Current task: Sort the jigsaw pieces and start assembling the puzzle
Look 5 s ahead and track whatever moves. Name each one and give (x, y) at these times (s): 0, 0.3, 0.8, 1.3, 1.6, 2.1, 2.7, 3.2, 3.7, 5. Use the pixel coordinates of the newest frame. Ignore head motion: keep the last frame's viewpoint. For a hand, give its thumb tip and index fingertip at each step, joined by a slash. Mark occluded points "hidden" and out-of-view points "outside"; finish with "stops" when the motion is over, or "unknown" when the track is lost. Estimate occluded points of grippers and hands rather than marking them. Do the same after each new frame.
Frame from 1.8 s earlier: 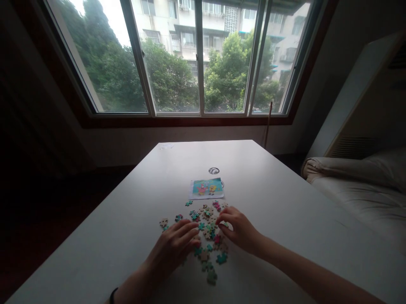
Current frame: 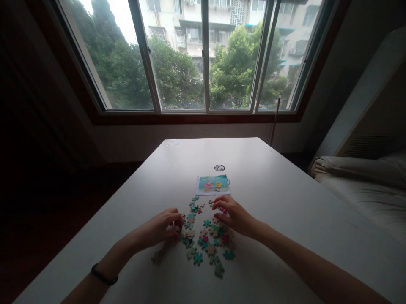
pile of jigsaw pieces: (203, 234) (203, 234) (204, 235) (204, 238) (204, 239) (206, 238) (208, 239) (209, 241) (208, 237) (208, 233)
left hand: (178, 234)/(180, 231) (176, 237)/(176, 234) (177, 239)/(184, 233) (183, 242)/(187, 242) (188, 241)/(191, 242) (197, 234)/(197, 233) (200, 227)/(202, 221) (206, 229)/(204, 228) (196, 225)/(194, 225) (181, 232)/(174, 231)
right hand: (216, 216)/(213, 212) (214, 220)/(211, 216) (213, 226)/(210, 223) (212, 231)/(208, 227) (211, 236)/(206, 233) (209, 239)/(209, 228) (215, 219)/(217, 224) (211, 223)/(215, 228) (218, 219)/(223, 222) (227, 201)/(227, 203)

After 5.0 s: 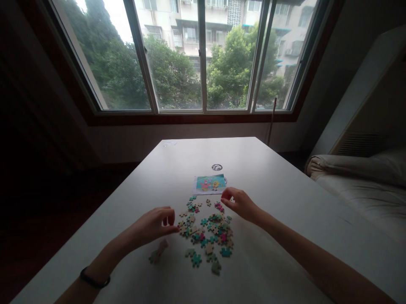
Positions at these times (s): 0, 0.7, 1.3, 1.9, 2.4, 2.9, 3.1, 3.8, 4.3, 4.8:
pile of jigsaw pieces: (204, 231) (204, 231) (202, 225) (204, 223) (198, 221) (189, 224) (189, 223) (199, 228) (201, 227) (201, 242)
left hand: (178, 230)/(171, 230) (170, 235)/(162, 240) (209, 268)/(228, 252) (199, 238)/(202, 217) (195, 226)/(197, 206) (180, 213)/(180, 196) (177, 213)/(175, 198) (194, 222)/(192, 199) (195, 215)/(197, 199) (193, 225)/(198, 211)
right hand: (223, 200)/(223, 201) (224, 225)/(226, 215) (229, 218)/(232, 214) (228, 202)/(225, 197) (207, 244)/(205, 211) (215, 291)/(193, 236) (204, 277)/(191, 236) (204, 217)/(201, 203) (209, 204)/(207, 195) (213, 216)/(205, 209)

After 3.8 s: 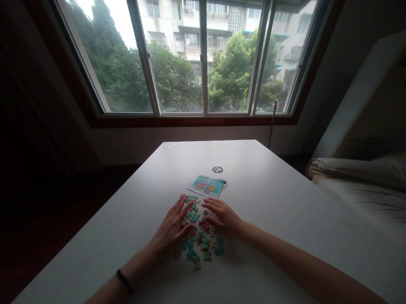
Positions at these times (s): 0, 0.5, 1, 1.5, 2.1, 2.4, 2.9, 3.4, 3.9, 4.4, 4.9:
pile of jigsaw pieces: (199, 231) (201, 230) (201, 245) (201, 247) (198, 250) (198, 249) (197, 251) (204, 251) (208, 248) (210, 242) (203, 246)
pink jigsaw piece: hidden hidden hidden (193, 220) (186, 215) stops
left hand: (194, 225)/(192, 202) (195, 218)/(197, 202) (193, 227)/(198, 214) (192, 220)/(193, 224) (189, 215)/(178, 227) (187, 214)/(185, 214) (187, 214)/(190, 212) (202, 237)/(210, 232) (205, 245)/(212, 231) (211, 266)/(218, 255) (195, 244)/(203, 238)
right hand: (204, 220)/(201, 206) (209, 207)/(207, 198) (213, 219)/(205, 212) (214, 220)/(214, 221) (210, 224)/(200, 220) (210, 231)/(202, 225) (214, 236)/(209, 230) (212, 219)/(211, 222) (228, 260)/(223, 245) (222, 239)/(224, 237) (230, 247)/(226, 249)

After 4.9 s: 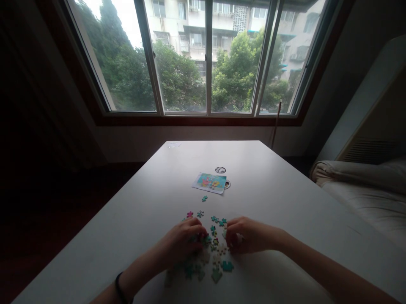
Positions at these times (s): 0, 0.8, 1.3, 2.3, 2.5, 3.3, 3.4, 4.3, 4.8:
pile of jigsaw pieces: (208, 247) (200, 249) (199, 247) (195, 244) (194, 245) (196, 244) (196, 243) (197, 241) (199, 238)
left hand: (200, 245)/(207, 240) (191, 216)/(190, 219) (170, 252)/(176, 230) (177, 225)/(178, 224) (172, 252)/(182, 232) (187, 228)/(186, 232) (188, 225)/(188, 231) (171, 270)/(168, 252) (175, 257)/(165, 246)
right hand: (235, 250)/(232, 252) (230, 238)/(229, 238) (248, 257)/(240, 235) (218, 255)/(205, 249) (220, 248)/(208, 238) (223, 275)/(206, 250) (224, 283)/(205, 270) (220, 267)/(212, 252) (220, 247)/(213, 246)

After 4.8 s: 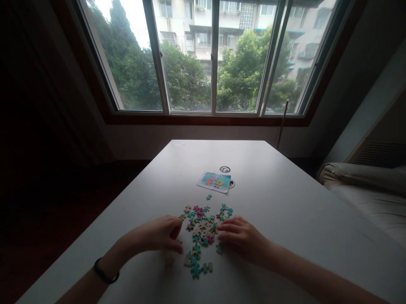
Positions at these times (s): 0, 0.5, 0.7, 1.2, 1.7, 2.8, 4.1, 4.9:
pile of jigsaw pieces: (204, 234) (209, 233) (209, 233) (210, 230) (217, 239) (217, 238) (218, 239) (212, 231)
left hand: (181, 251)/(172, 240) (190, 231)/(178, 236) (190, 208)/(187, 214) (204, 244)/(203, 209) (209, 275)/(212, 219) (200, 222)/(206, 222) (209, 231)/(213, 224) (220, 271)/(237, 246)
right hand: (225, 244)/(218, 242) (251, 251)/(254, 235) (236, 248)/(245, 239) (224, 242)/(224, 210) (208, 215)/(207, 196) (227, 219)/(221, 217) (220, 230)/(217, 228) (229, 217)/(223, 205)

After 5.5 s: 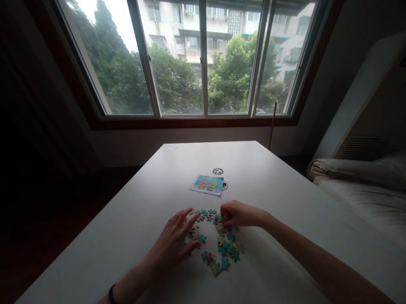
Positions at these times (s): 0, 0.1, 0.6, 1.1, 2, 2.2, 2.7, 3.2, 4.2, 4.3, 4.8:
pile of jigsaw pieces: (209, 236) (208, 235) (207, 236) (202, 239) (201, 237) (201, 237) (210, 238) (214, 234) (214, 233) (214, 232) (206, 237)
left hand: (197, 242)/(201, 216) (194, 249)/(198, 214) (171, 258)/(187, 214) (185, 238)/(189, 233) (186, 221)/(187, 219) (186, 222)/(190, 212) (199, 265)/(204, 222) (207, 247)/(209, 224) (208, 239)/(213, 221) (208, 239)/(212, 224) (201, 226)/(207, 224)
right hand: (226, 228)/(224, 221) (222, 226)/(223, 223) (226, 233)/(211, 206) (212, 235)/(209, 235) (211, 228)/(211, 225) (214, 258)/(201, 216) (219, 202)/(216, 204) (222, 243)/(213, 211) (214, 238)/(206, 217) (213, 240)/(207, 219) (213, 239)/(205, 232)

